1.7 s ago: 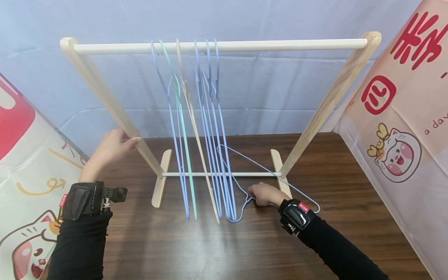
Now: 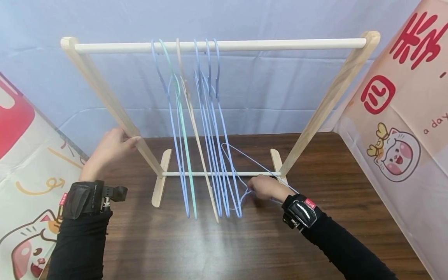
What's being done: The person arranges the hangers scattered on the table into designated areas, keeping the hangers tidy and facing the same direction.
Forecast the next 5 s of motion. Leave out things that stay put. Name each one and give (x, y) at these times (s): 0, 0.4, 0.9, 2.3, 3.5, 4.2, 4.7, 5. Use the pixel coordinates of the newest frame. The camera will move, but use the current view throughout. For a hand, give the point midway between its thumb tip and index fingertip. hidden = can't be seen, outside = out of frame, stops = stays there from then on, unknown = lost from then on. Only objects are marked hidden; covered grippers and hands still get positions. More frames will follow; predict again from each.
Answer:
light blue wire hanger: (263, 179) (264, 177) (264, 176) (267, 173) (260, 155) (250, 140) (246, 131) (246, 127)
right hand: (261, 192) (263, 182) (268, 175) (272, 166) (270, 150) (265, 140) (260, 131) (258, 126)

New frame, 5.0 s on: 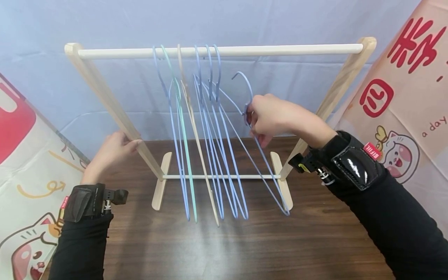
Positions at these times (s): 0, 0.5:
right hand: (258, 129) (255, 120)

